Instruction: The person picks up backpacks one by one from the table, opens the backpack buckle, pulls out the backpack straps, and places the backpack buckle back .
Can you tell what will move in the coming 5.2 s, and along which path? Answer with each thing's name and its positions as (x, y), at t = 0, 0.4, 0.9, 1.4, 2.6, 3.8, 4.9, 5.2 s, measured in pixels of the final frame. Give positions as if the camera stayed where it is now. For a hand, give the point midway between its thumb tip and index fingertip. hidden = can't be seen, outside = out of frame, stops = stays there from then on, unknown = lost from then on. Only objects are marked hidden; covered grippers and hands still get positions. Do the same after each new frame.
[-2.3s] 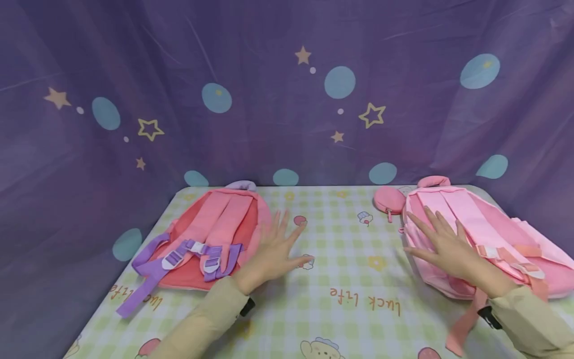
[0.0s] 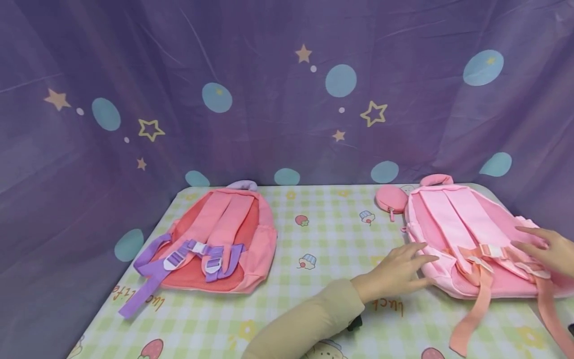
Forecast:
light pink backpack: (475, 240) (475, 240) (474, 241) (460, 240) (413, 238) (364, 237) (339, 236) (340, 236)
left hand: (431, 270) (440, 277) (435, 278) (417, 275) (369, 274) (318, 275) (289, 270) (297, 259)

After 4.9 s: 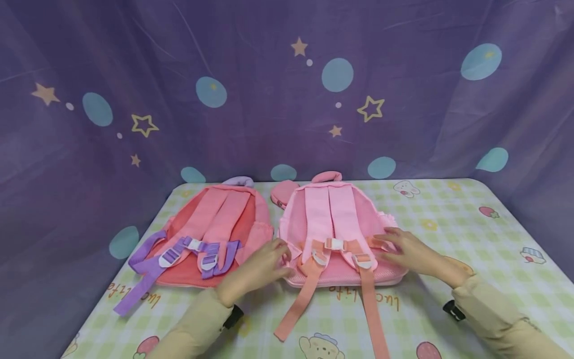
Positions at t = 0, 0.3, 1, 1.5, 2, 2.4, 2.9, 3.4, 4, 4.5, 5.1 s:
white plastic buckle clip: (331, 243) (331, 243) (331, 243) (332, 243) (331, 243) (331, 243) (331, 240) (331, 236) (331, 236) (331, 235) (324, 233)
left hand: (285, 266) (293, 255) (316, 243) (324, 242) (325, 244) (326, 244) (326, 240) (326, 236) (326, 235) (322, 236) (315, 235)
right hand: (369, 247) (369, 240) (345, 242) (337, 243) (334, 246) (333, 246) (332, 242) (331, 238) (333, 238) (339, 237) (346, 240)

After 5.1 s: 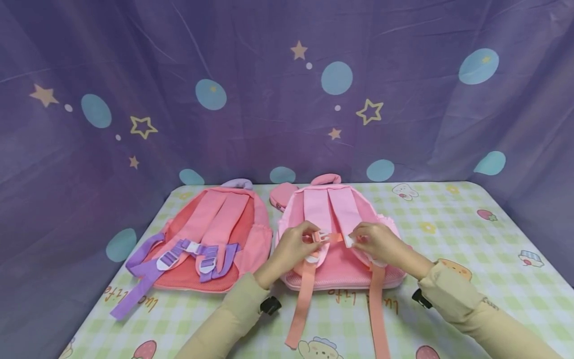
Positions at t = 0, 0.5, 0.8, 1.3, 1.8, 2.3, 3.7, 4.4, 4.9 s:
white plastic buckle clip: (323, 236) (317, 235) (314, 233) (311, 233) (313, 234) (316, 236) stops
right hand: (345, 242) (344, 246) (342, 249) (339, 252) (337, 245) (329, 236) (324, 236) (327, 236) (329, 235)

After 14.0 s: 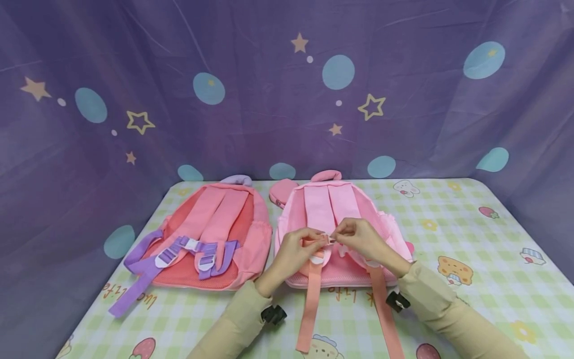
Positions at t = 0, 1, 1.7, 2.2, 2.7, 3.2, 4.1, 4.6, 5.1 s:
white plastic buckle clip: (332, 238) (334, 240) (337, 240) (338, 241) (340, 241) (341, 240) (340, 240) (340, 241) (342, 245)
left hand: (319, 241) (317, 250) (322, 258) (323, 258) (325, 253) (321, 240) stops
right hand: (327, 237) (328, 236) (330, 239) (332, 240) (335, 240) (338, 240) (337, 241) stops

